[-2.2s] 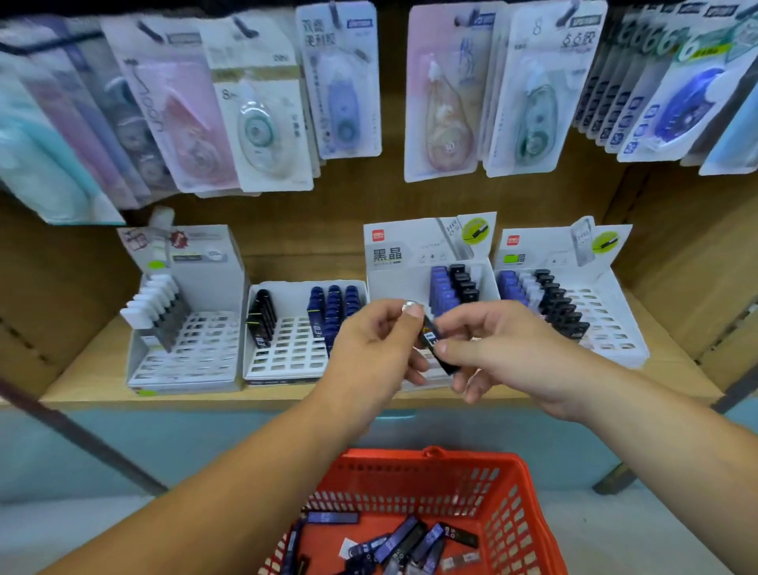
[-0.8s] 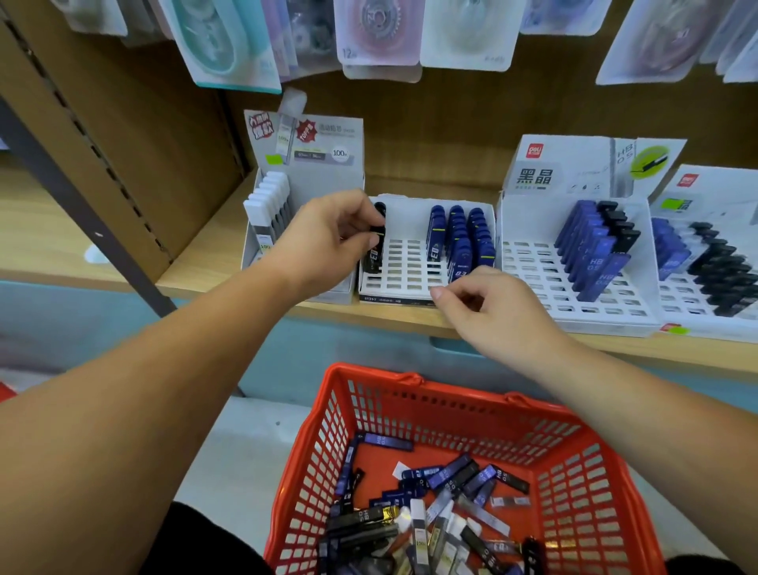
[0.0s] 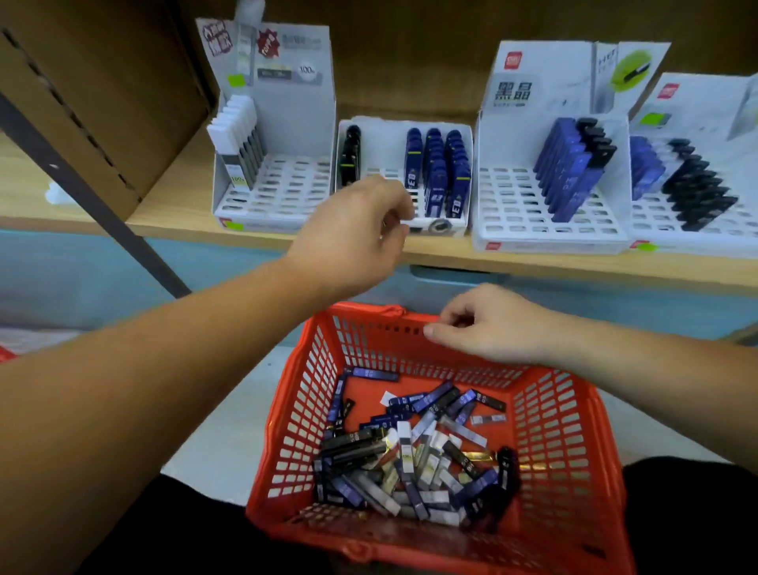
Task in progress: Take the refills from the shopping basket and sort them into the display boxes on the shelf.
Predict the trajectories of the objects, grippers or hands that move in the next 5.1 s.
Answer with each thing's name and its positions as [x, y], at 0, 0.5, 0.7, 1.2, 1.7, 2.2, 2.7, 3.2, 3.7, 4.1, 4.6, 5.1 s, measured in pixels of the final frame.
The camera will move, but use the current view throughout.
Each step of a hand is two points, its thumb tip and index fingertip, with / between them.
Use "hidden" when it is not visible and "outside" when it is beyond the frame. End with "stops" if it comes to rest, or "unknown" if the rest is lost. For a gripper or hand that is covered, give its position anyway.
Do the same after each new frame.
blue 0.3 lead refill tube: hidden hidden hidden hidden hidden [361, 410] [377, 405] [402, 376] [311, 213] [220, 147] [187, 167] [149, 147]
bunch of white-capped lead refills: hidden hidden hidden hidden [427, 457] [426, 446] [433, 448] [474, 409] [385, 240] [321, 147] [242, 98] [227, 129]
white-capped clear lead refill case: hidden hidden hidden hidden hidden [371, 414] [390, 410] [414, 382] [328, 230] [270, 160] [227, 145] [216, 155]
white-capped clear lead refill case: hidden hidden hidden hidden hidden hidden hidden hidden [303, 246] [220, 178] [182, 191] [185, 217]
left hand: [398, 227]/[404, 220] [413, 455]/[391, 409] [427, 474]/[376, 410] [431, 454]/[393, 421] [401, 424]/[391, 417] [367, 425]/[373, 422] [392, 406]/[381, 428] [424, 404]/[409, 409] [346, 243]/[317, 249] [239, 150]/[252, 172] [197, 170]/[199, 191] [153, 145]/[179, 167]
right hand: [423, 328]/[443, 347] [457, 412]/[475, 416] [445, 421]/[473, 424] [448, 432]/[453, 427] [409, 438]/[443, 442] [412, 442]/[429, 444] [417, 441]/[416, 440] [442, 394]/[447, 400] [323, 210]/[337, 211] [285, 134]/[286, 124] [224, 121]/[234, 113] [213, 151]/[212, 138]

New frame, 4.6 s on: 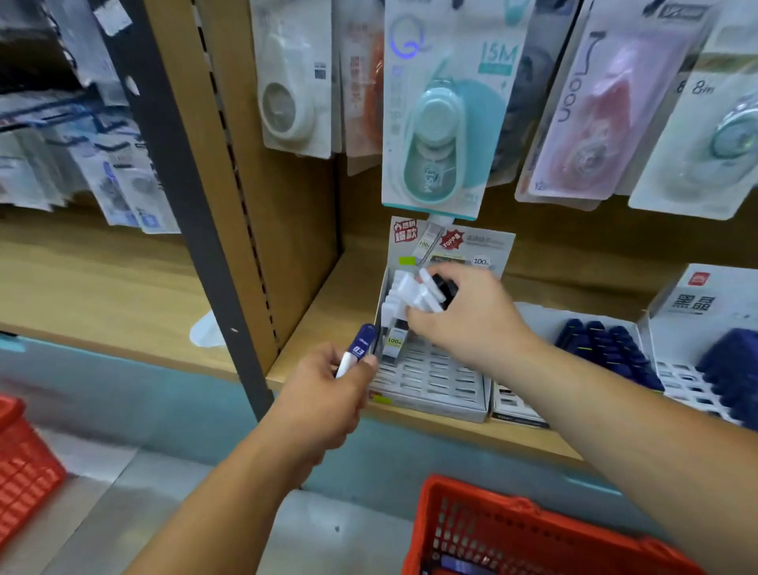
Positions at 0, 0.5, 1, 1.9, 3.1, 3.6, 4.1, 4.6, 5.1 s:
blue 0.3 lead refill tube: [360, 346] [335, 328] [355, 314] [374, 353] [347, 339] [428, 356] [419, 357] [446, 364] [417, 359]
bunch of white-capped lead refills: [431, 292] [415, 320] [454, 362] [470, 321] [453, 337] [494, 328] [523, 322] [523, 339] [527, 338]
white-capped clear lead refill case: [346, 365] [349, 399] [398, 369] [410, 331] [393, 340] stops
white-capped clear lead refill case: hidden hidden hidden hidden hidden hidden [463, 316] [478, 333] [464, 334]
white-capped clear lead refill case: hidden hidden hidden hidden hidden hidden [473, 341] [458, 325] [444, 328]
left hand: [372, 352]/[364, 370] [338, 326]/[358, 349] [384, 327]/[393, 335] [407, 372]/[392, 386] [361, 352]/[371, 350] [479, 347]/[474, 354] [450, 347]/[455, 361] [477, 350]/[459, 345] [457, 358]/[467, 363]
right hand: [409, 310]/[418, 302] [395, 337]/[400, 328] [391, 361]/[403, 339] [420, 305]/[430, 285] [413, 307]/[422, 298] [477, 289]/[469, 296] [484, 274]/[488, 282] [489, 294]/[484, 297] [475, 304]/[478, 295]

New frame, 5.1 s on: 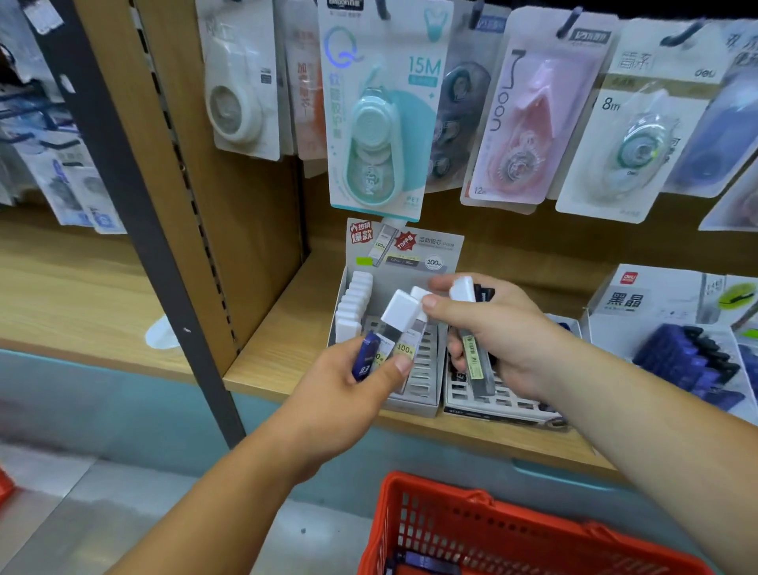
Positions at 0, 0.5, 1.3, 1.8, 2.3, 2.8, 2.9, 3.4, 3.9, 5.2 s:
blue 0.3 lead refill tube: [366, 357] [321, 353] [307, 352] [301, 344] [310, 334] [328, 343] [327, 344] [336, 346] [335, 347] [329, 355]
bunch of white-capped lead refills: [471, 334] [414, 269] [402, 271] [430, 289] [419, 251] [398, 271] [398, 268] [403, 266] [393, 283] [426, 272]
white-capped clear lead refill case: [412, 332] [380, 292] [376, 295] stops
white-capped clear lead refill case: [392, 326] [329, 317] [331, 325] [352, 315] [386, 293] [383, 303] [378, 304] [380, 300] [378, 309] hidden
left hand: [404, 354]/[415, 359] [342, 336]/[350, 361] [329, 350]/[350, 346] [348, 344]/[349, 336] [316, 338]/[324, 356] [337, 353]/[346, 339] [338, 356]/[347, 341] [344, 354]/[348, 337] [345, 362]/[346, 344] [356, 353]/[350, 362]
right hand: [423, 303]/[428, 295] [391, 275]/[399, 269] [389, 279]/[388, 266] [370, 263]/[379, 266] [388, 264]/[396, 256] [377, 276]/[379, 267] [372, 276]/[377, 265] [378, 275]/[384, 270] [372, 287]/[377, 277] [395, 275]/[402, 268]

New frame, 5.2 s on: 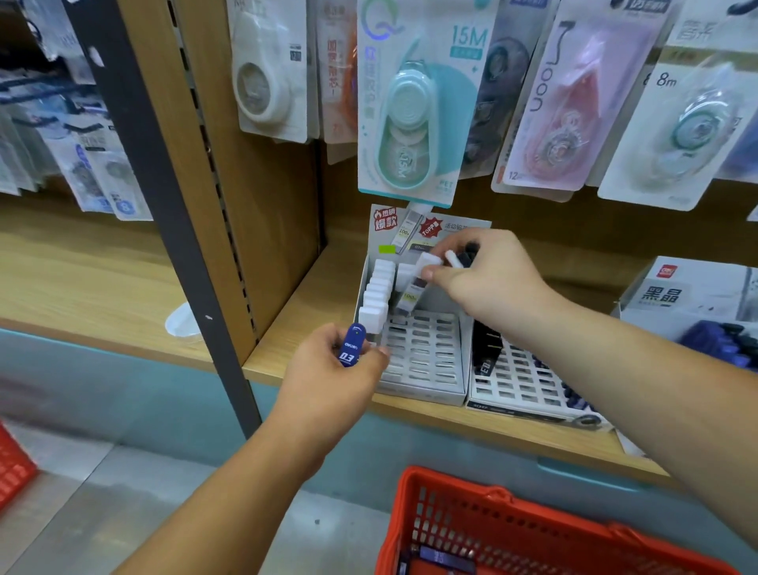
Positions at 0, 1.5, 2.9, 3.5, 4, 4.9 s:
blue 0.3 lead refill tube: [352, 345] [384, 351] [369, 350] [376, 351] [444, 337] [570, 327]
bunch of white-capped lead refills: [452, 261] [433, 313] [404, 304] stops
left hand: [380, 343]/[374, 353] [434, 354]/[415, 357] [377, 369]/[382, 351] [385, 366]/[384, 347] [445, 373]/[450, 357] [545, 313]/[567, 305]
right hand: [420, 264]/[428, 257] [397, 271]/[419, 287] [397, 289]/[407, 273] [400, 297]/[404, 286] [515, 260]/[512, 300] [643, 340]/[638, 340]

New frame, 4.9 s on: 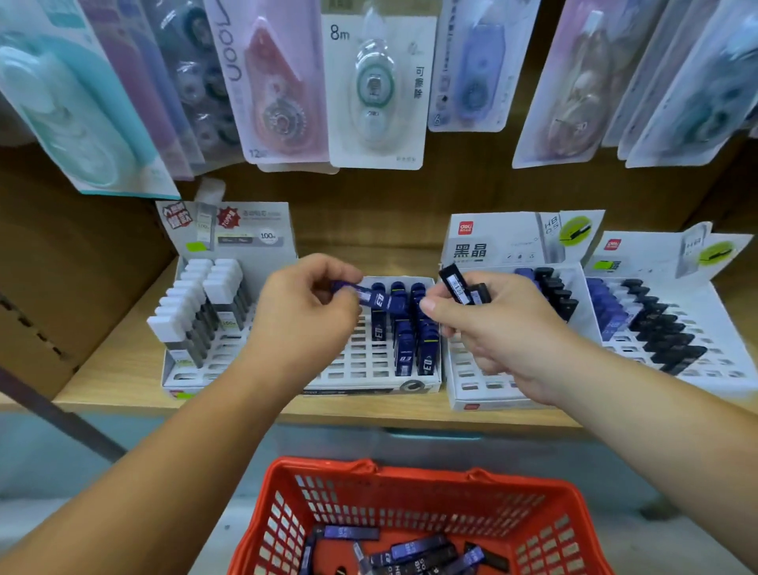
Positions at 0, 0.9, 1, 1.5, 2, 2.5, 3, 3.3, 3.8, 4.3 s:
blue 0.3 lead refill tube: [372, 299] [370, 304] [375, 302] [384, 324] stops
black 0.3 lead refill tube: [478, 295] [428, 279] [428, 280] [411, 287] [394, 293] [378, 300] [389, 322] [392, 323] [392, 306] [337, 319]
black HB lead refill case: [456, 286] [408, 267] [407, 266] [411, 281] [397, 297] [397, 302] [467, 337] [472, 333] [457, 306] [422, 310]
left hand: [342, 289]/[358, 278] [367, 327]/[375, 317] [366, 325]/[385, 322] [357, 355]/[364, 348] [357, 355]/[365, 346] [351, 296]/[361, 285] [351, 311]/[357, 326] [353, 313]/[362, 328] [384, 318]/[381, 331] [343, 329]/[336, 275]
right hand: [428, 302]/[430, 302] [380, 283]/[385, 277] [384, 285]/[382, 268] [387, 299]/[388, 291] [378, 321]/[378, 317] [368, 318]/[377, 333] [420, 280]/[413, 314] [425, 307]/[415, 320] [435, 242]/[403, 296] [393, 277]/[376, 279]

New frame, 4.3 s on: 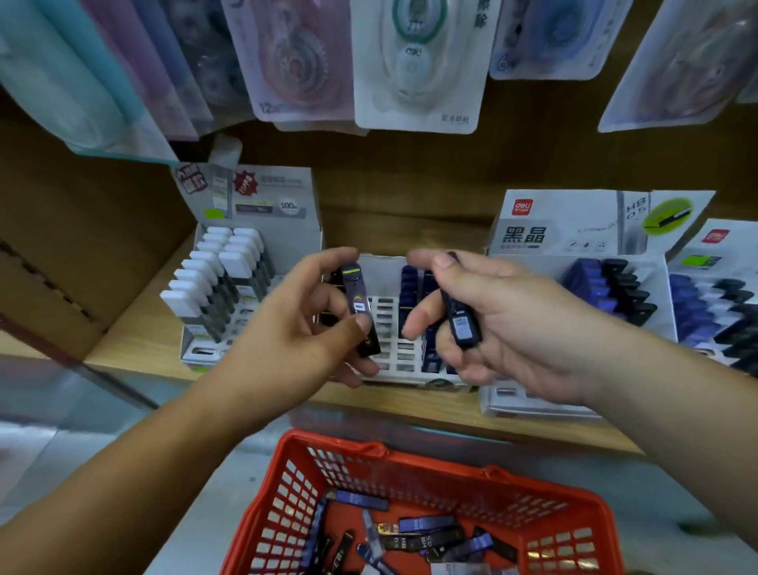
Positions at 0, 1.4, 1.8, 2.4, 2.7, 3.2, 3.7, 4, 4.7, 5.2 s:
black 0.3 lead refill tube: [360, 308] hidden [332, 335] stops
black HB lead refill case: [458, 308] [418, 348] [575, 342] [662, 362] [636, 358] [641, 371] [641, 371] [628, 352] outside outside
left hand: [365, 321]/[362, 258] [371, 347]/[382, 306] [527, 355]/[550, 356] [580, 392]/[582, 367] [577, 396]/[581, 368] [467, 536]/[484, 529] [549, 475]/[559, 464] [568, 405]/[570, 389] [629, 408]/[643, 392] [713, 425]/[723, 397]
right hand: [428, 266]/[407, 265] [431, 342]/[411, 331] [579, 327]/[578, 332] [654, 351]/[673, 350] [636, 352]/[623, 338] outside [599, 428]/[614, 454] [623, 341]/[620, 327] outside outside

